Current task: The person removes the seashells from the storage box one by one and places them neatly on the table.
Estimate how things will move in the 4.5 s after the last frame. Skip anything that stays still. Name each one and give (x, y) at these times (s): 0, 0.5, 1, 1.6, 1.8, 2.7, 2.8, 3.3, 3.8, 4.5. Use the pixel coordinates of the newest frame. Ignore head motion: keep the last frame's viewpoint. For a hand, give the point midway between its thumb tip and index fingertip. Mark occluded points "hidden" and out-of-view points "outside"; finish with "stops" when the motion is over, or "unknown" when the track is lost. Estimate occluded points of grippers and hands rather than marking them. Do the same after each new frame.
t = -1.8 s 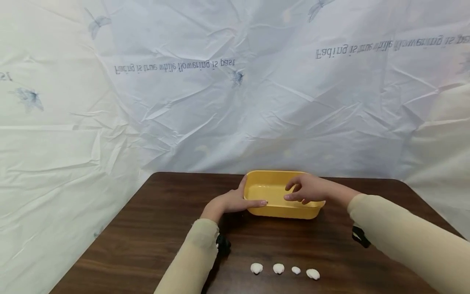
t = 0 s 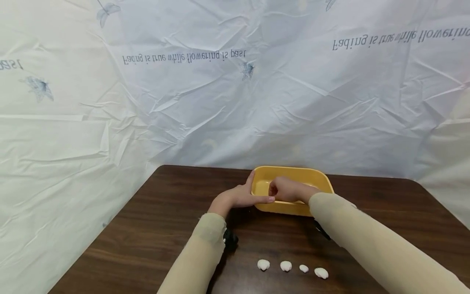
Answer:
small oval white seashell: hidden hidden (281, 198) (281, 198) (281, 198) (279, 185) (283, 182) (306, 183) (329, 218) (342, 275)
right hand: (272, 201) (275, 201) (291, 195) (318, 191) (304, 196) (279, 197) (281, 192) (306, 185) (329, 224) (343, 284)

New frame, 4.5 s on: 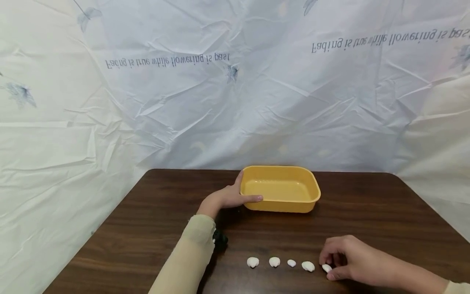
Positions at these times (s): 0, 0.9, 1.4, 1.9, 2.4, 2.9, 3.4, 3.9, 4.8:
right hand: (328, 276) (302, 211) (289, 198) (269, 201) (250, 199) (250, 198) (249, 197) (247, 197) (262, 187)

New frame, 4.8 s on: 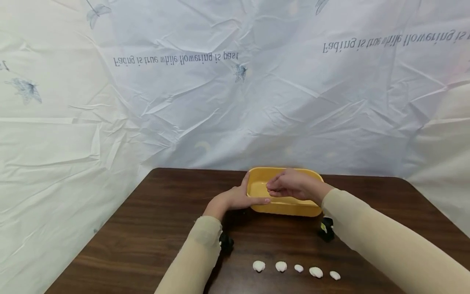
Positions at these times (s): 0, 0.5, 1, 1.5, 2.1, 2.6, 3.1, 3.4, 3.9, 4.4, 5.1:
small triangular white seashell: hidden (269, 224) (260, 233) stops
right hand: (268, 189) (270, 227) (261, 236) (264, 231) (267, 228) (271, 233) (278, 189) (291, 196) (281, 201) (279, 200) (276, 238)

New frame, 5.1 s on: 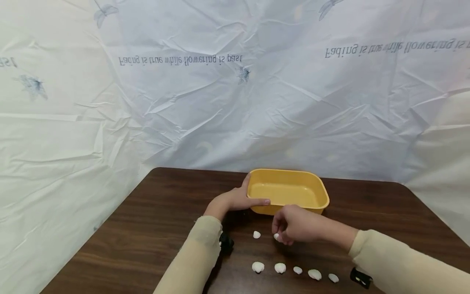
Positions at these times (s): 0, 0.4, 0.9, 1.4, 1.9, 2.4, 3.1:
right hand: (277, 239) (270, 242) (260, 237) (258, 239) (268, 239) (298, 197) (278, 206)

